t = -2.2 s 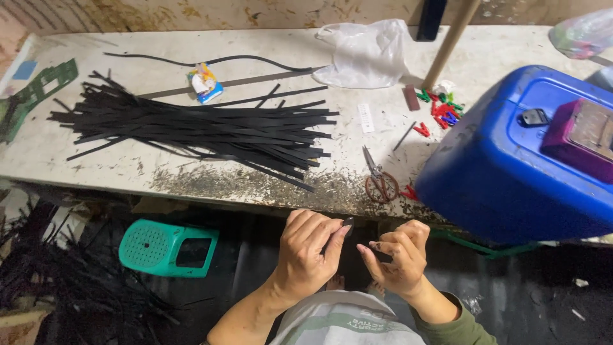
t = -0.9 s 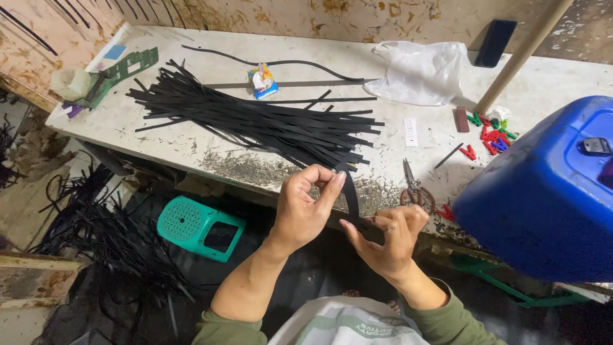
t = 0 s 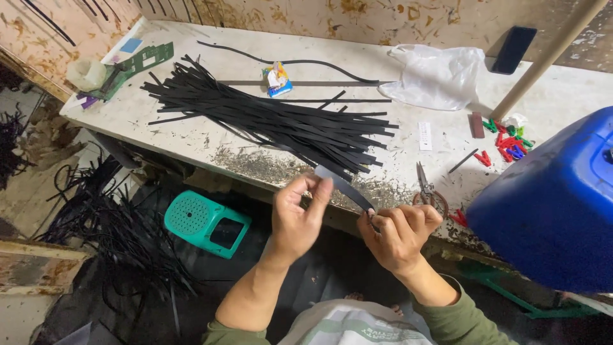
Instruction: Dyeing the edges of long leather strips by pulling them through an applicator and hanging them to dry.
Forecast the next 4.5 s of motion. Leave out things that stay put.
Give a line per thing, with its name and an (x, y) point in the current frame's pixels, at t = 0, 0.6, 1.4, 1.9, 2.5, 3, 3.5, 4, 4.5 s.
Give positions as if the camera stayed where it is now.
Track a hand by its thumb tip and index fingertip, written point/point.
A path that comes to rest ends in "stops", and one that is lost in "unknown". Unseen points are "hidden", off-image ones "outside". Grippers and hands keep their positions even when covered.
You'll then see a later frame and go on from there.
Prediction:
long black leather strip: (351, 193) (320, 189) (290, 198) (302, 210) (294, 216) (292, 219) (296, 218) stops
left hand: (333, 180)/(335, 198) (330, 203)/(329, 213) (315, 212)/(312, 222) (300, 218)/(300, 222) (287, 221)/(288, 224) (303, 228)/(303, 232) (307, 228)/(305, 231) (310, 231)/(308, 231) (310, 231)/(310, 228)
right hand: (366, 209)/(372, 225) (346, 213)/(355, 223) (335, 213)/(341, 227) (338, 217)/(343, 231) (338, 223)/(345, 236) (327, 223)/(336, 236) (327, 225)/(334, 239) (329, 226)/(336, 238) (328, 225)/(333, 233)

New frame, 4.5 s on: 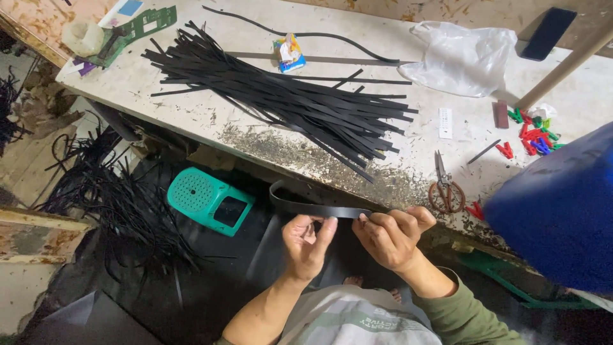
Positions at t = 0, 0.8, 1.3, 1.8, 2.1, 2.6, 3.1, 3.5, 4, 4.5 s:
long black leather strip: (326, 211) (309, 214) (308, 220) (309, 221) (308, 222) (308, 215) (307, 219) (306, 224) stops
left hand: (335, 222)/(335, 219) (318, 221)/(318, 221) (321, 230)/(320, 230) (318, 234)/(318, 231) (310, 232)/(311, 232) (315, 225)/(314, 227) (311, 230)/(311, 230) (297, 232)/(301, 235) (302, 237)/(306, 240) (302, 234)/(307, 248)
right hand: (358, 217)/(362, 226) (337, 214)/(344, 224) (334, 222)/(342, 230) (332, 224)/(339, 232) (336, 221)/(344, 229) (336, 217)/(343, 222) (331, 220)/(339, 226) (335, 218)/(345, 230) (337, 224)/(344, 228) (338, 214)/(353, 223)

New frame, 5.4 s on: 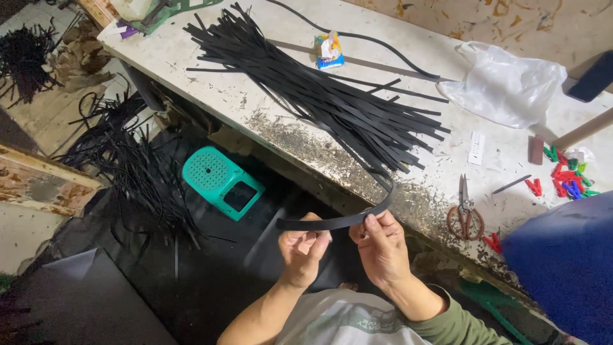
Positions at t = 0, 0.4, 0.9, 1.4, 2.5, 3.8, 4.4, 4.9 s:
long black leather strip: (337, 222) (344, 219) (351, 211) (345, 217) (349, 197) (322, 182) (337, 160) (303, 250)
left hand: (327, 235)/(330, 241) (318, 229)/(322, 238) (316, 227)/(317, 232) (333, 227)/(335, 234) (274, 218)/(278, 221) (312, 206)/(293, 206) (331, 199)/(322, 207) (271, 187)/(257, 202)
right hand: (369, 218)/(368, 226) (392, 207)/(391, 215) (393, 203)/(390, 209) (390, 205)/(388, 208) (434, 185)/(434, 191) (326, 173)/(337, 185) (345, 212)/(354, 225) (308, 235)/(324, 243)

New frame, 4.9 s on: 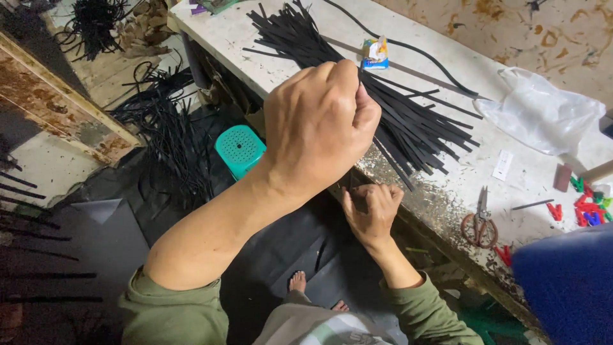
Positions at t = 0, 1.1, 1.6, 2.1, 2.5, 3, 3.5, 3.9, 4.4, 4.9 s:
long black leather strip: (350, 180) outside outside outside outside outside outside outside outside outside
left hand: (356, 90)/(344, 97) outside outside outside outside outside outside outside outside outside
right hand: (345, 187)/(359, 196) outside unknown

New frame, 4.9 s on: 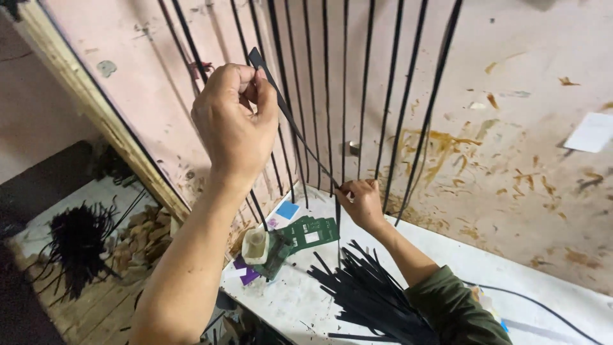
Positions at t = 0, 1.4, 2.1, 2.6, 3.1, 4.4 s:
long black leather strip: (321, 168) (357, 145) (356, 154) (408, 116) (470, 108) (507, 86)
left hand: (258, 77)/(259, 89) (334, 16)/(328, 29) (366, 31)/(358, 41) (393, 41)/(367, 81) (322, 148)/(304, 181) (389, 160)/(382, 154)
right hand: (337, 192)/(343, 192) (363, 192)/(373, 191) (362, 124)/(371, 124) (416, 102)/(421, 107) (496, 77)/(497, 82) (531, 57)/(534, 63)

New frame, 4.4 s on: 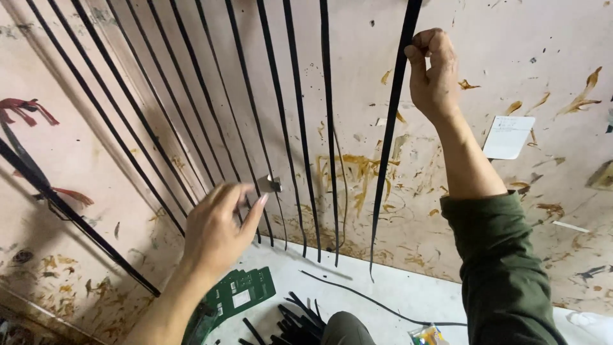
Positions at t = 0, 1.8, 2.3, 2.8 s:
long black leather strip: (397, 86) (390, 59) (385, 56) (382, 80)
right hand: (414, 47)/(419, 53) (394, 53)/(395, 56) (389, 56)/(393, 59) (386, 60)/(391, 65)

